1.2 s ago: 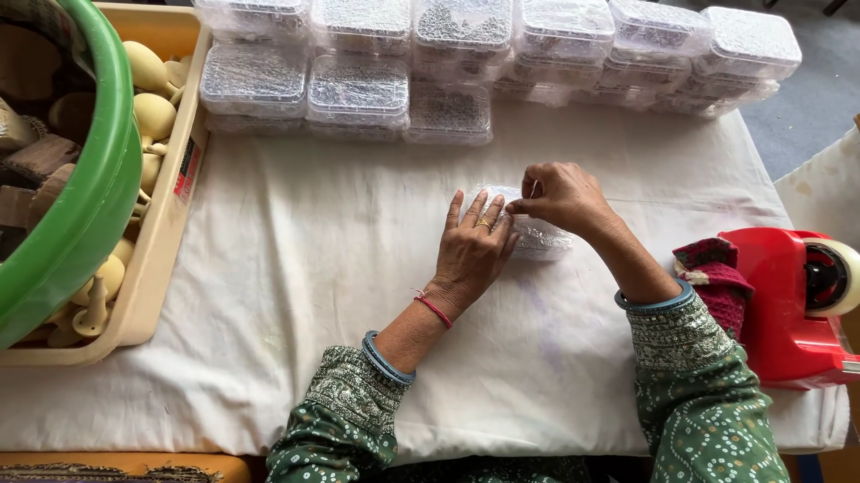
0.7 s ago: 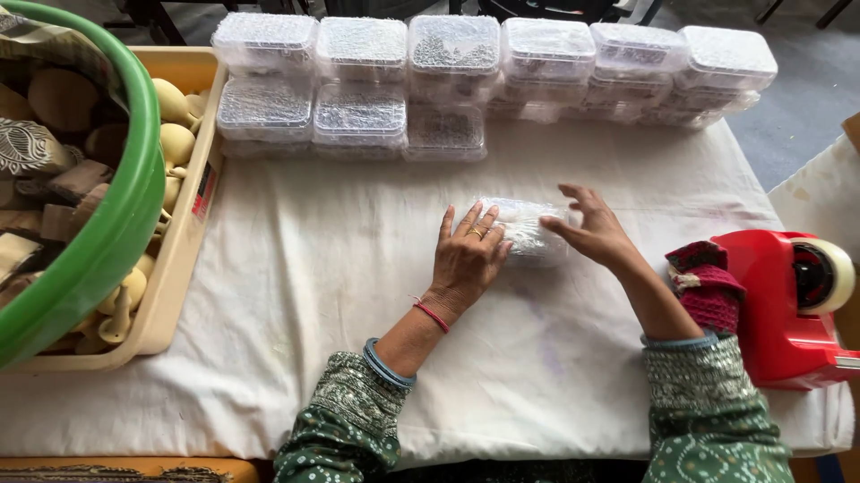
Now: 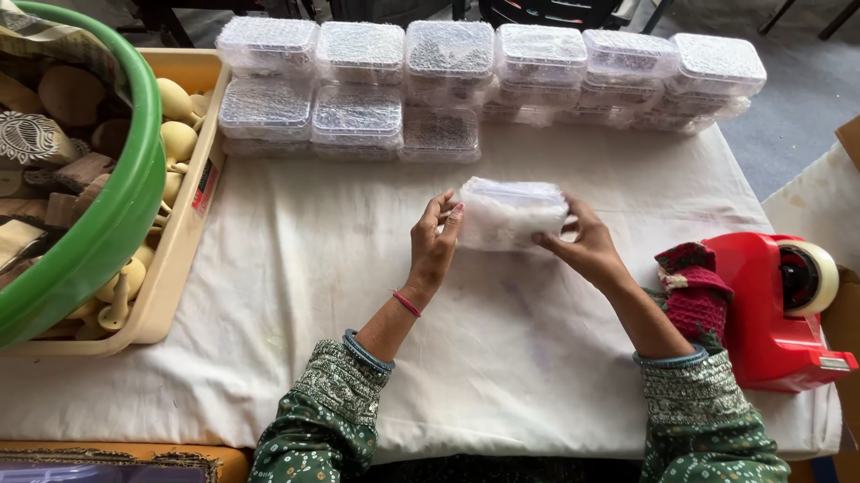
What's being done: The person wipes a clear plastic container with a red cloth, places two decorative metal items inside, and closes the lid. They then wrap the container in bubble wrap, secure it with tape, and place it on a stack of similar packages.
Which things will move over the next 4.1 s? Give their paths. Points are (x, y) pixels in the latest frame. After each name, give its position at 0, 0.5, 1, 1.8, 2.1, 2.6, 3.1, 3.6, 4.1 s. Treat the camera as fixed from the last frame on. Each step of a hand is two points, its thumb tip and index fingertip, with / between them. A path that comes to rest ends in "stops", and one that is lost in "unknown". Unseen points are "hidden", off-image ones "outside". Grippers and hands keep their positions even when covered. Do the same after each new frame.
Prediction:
bubble-wrapped clear plastic container: (511, 215) (507, 227) (510, 232) (509, 223) (503, 219) (520, 205) (505, 156) (454, 120) (450, 116)
left hand: (460, 209)/(454, 194) (479, 226)/(460, 200) (480, 231)/(465, 199) (477, 214)/(480, 213) (469, 208)/(473, 208) (454, 200)/(468, 206) (470, 211)/(480, 216) (474, 214)/(485, 218) (478, 216)/(487, 221)
right hand: (533, 236)/(548, 198) (552, 234)/(555, 204) (543, 243)/(543, 207) (557, 216)/(546, 213) (548, 219)/(536, 225) (568, 204)/(557, 208) (557, 156)/(548, 162) (498, 106)/(500, 124) (487, 101)/(496, 124)

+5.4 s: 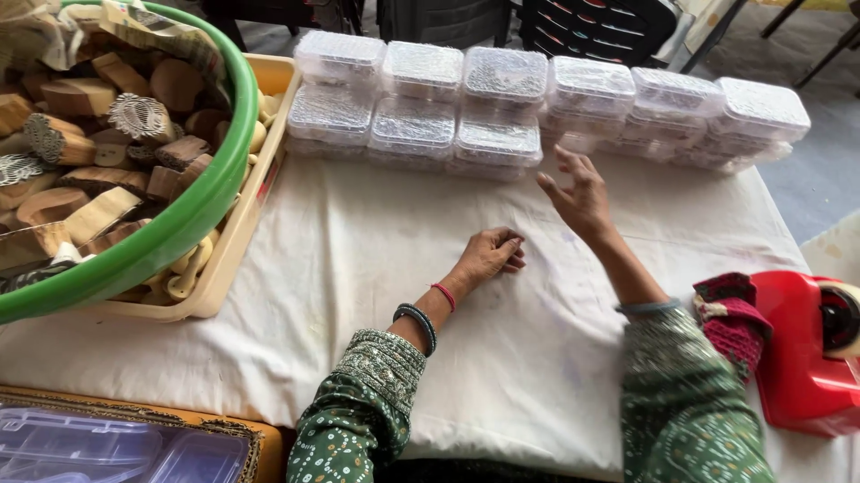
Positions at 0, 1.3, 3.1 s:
red knitted cloth: (731, 319) (649, 283) (555, 260)
left hand: (518, 240)/(523, 242) (515, 243)/(520, 242) outside
right hand: (538, 175)/(560, 143) (649, 288)/(644, 262) (550, 264)/(550, 238)

